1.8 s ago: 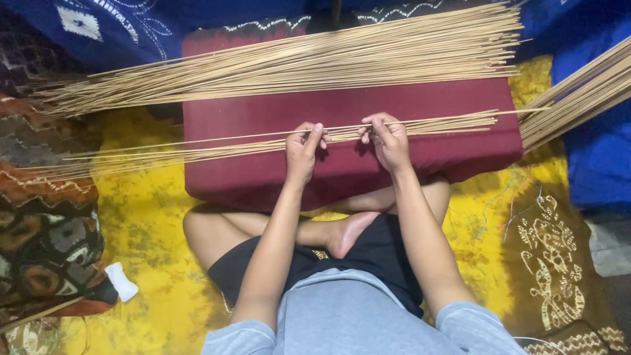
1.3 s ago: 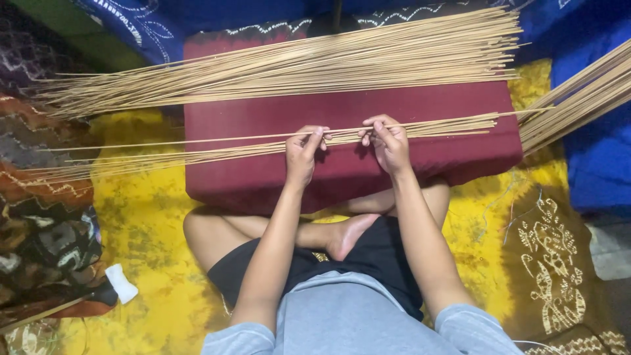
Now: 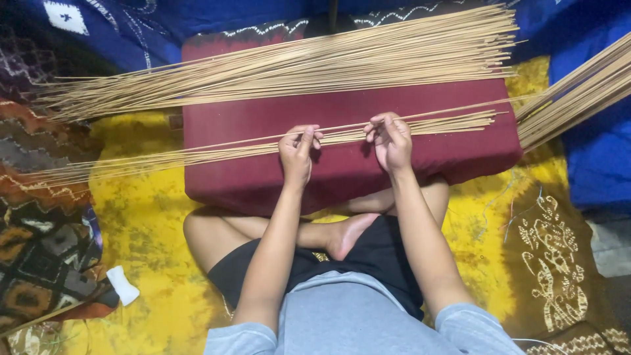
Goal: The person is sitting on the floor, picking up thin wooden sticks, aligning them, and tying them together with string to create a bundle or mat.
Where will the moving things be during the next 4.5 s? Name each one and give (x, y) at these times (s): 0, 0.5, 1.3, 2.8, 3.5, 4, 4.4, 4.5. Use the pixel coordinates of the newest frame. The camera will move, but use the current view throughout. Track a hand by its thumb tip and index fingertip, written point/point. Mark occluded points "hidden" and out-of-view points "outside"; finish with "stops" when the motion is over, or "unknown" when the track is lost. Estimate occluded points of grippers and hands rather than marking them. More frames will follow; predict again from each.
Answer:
thin wooden stick: (296, 133) (293, 136) (280, 140) (273, 139) (271, 135) (272, 139) hidden hidden
left hand: (311, 125)/(318, 125) (319, 128)/(324, 127) (315, 126)/(323, 126) (322, 130)/(328, 128) (309, 122)/(319, 122) (314, 140)/(328, 152) (299, 149)/(301, 141) (299, 148)/(301, 142)
right hand: (387, 117)/(372, 118) (386, 120)/(373, 120) (388, 117)/(375, 117) (382, 118)/(368, 119) (385, 135)/(380, 132) (422, 126)/(414, 124) (415, 136)/(415, 122) (414, 137)/(416, 124)

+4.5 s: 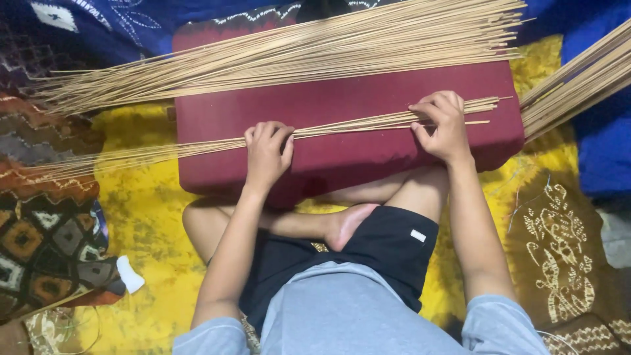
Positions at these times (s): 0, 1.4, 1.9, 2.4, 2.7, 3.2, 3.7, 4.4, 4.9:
thin wooden stick: hidden hidden (316, 80) (311, 127) (313, 122) (322, 127) (318, 125) (286, 129) (280, 126)
left hand: (292, 139)/(293, 132) (278, 55)/(281, 57) (230, 92)/(225, 86) (181, 155)/(157, 168) (251, 127)/(256, 125) (314, 121)/(318, 122) (307, 122)/(314, 122) (315, 125)/(316, 121) (303, 120)/(308, 118)
right hand: (410, 125)/(412, 111) (369, 36)/(371, 35) (422, 67)/(422, 66) (416, 111)/(439, 114) (395, 111)/(387, 109) (354, 113)/(342, 117) (358, 113)/(347, 117) (351, 115)/(340, 116) (366, 110)/(352, 110)

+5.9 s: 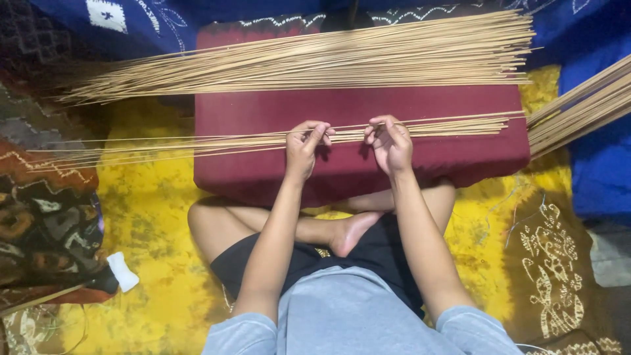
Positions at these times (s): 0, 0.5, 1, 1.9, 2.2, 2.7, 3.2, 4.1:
thin wooden stick: (291, 131) (284, 131) (278, 133) (267, 133) (258, 131) (253, 134) (253, 135) (247, 135)
right hand: (387, 120)/(370, 120) (374, 128)/(362, 126) (385, 120)/(373, 124) (385, 121)/(366, 122) (377, 126)/(362, 130) (388, 119)/(377, 117) (376, 122)/(362, 124) (391, 117)/(378, 122)

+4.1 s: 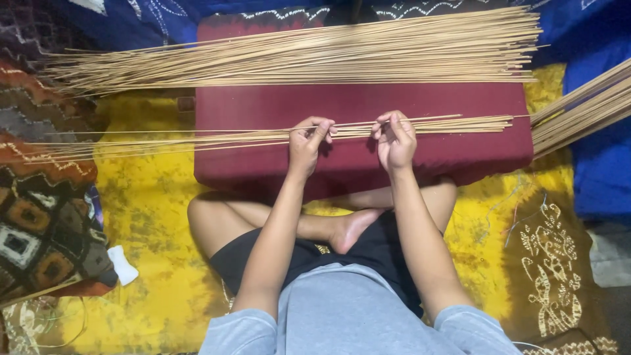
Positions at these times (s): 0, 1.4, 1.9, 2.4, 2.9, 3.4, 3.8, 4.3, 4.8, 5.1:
thin wooden stick: (248, 130) (283, 128) (289, 126) (295, 118) (308, 128) hidden hidden hidden hidden hidden
small bundle of thin wooden sticks: (281, 137) (281, 137) (281, 137) (281, 137) (281, 137) (287, 136) (285, 140) (286, 140) (285, 149) (293, 143)
left hand: (328, 120)/(332, 122) (325, 121)/(331, 123) (321, 118)/(329, 117) (332, 136)/(334, 135) (301, 131)/(308, 128) (309, 146)/(309, 132) (310, 147)/(308, 139) (309, 148)/(309, 137) (356, 154)/(355, 143) (388, 144)/(385, 142)
right hand: (395, 113)/(381, 118) (398, 113)/(388, 119) (395, 129)/(395, 113) (425, 120)/(421, 115) (423, 122)/(420, 119) (417, 139)/(415, 126) (415, 142)/(415, 130) (414, 151)/(416, 142) (392, 154)/(397, 147) (422, 148)/(424, 131)

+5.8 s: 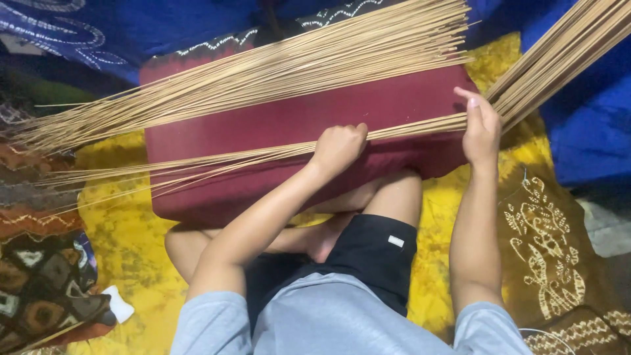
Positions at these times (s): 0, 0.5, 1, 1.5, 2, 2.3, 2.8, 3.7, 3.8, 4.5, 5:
thin wooden stick: hidden hidden hidden hidden hidden hidden hidden (215, 109) (218, 121) (245, 136) (243, 138)
small bundle of thin wooden sticks: (262, 155) (262, 152) (256, 155) stops
left hand: (358, 137)/(355, 141) (332, 137)/(334, 134) (282, 151)/(276, 148) (274, 151)/(274, 147) (274, 152)/(274, 140) (259, 116)/(262, 110) (253, 99)/(253, 95) (190, 110)/(179, 103) (189, 126)/(150, 143) (253, 134)/(260, 131) (250, 136)/(256, 132)
right hand: (474, 102)/(456, 91) (398, 133)/(395, 127) (338, 143)/(332, 121) (349, 136)/(347, 130) (352, 143)/(346, 125) (324, 101)/(322, 88) (314, 82)/(313, 80) (346, 86)/(345, 80) (344, 98)/(352, 96) (342, 113)/(332, 118) (337, 115)/(330, 119)

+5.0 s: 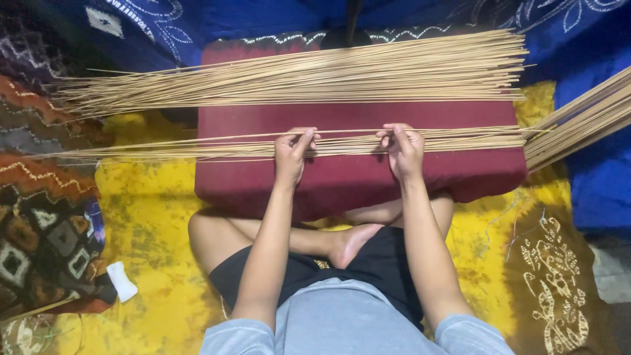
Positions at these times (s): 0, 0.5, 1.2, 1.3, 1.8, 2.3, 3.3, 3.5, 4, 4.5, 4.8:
thin wooden stick: (301, 132) (301, 128) (300, 112) (303, 112) (309, 114) stops
left hand: (312, 131)/(316, 128) (310, 125)/(314, 123) (311, 109)/(315, 108) (312, 109)/(316, 109) (314, 109)/(317, 113) (312, 107)/(316, 116) (313, 109)/(320, 115) (309, 106)/(314, 107) (302, 105)/(307, 106) (316, 112)/(320, 112) (312, 110)/(317, 109)
right hand: (395, 126)/(386, 128) (393, 123)/(383, 126) (394, 102)/(385, 103) (394, 103)/(384, 106) (394, 104)/(385, 108) (385, 106)/(377, 107) (388, 109)/(377, 112) (394, 105)/(382, 105) (392, 106)/(381, 106) (382, 112)/(373, 111) (389, 108)/(377, 109)

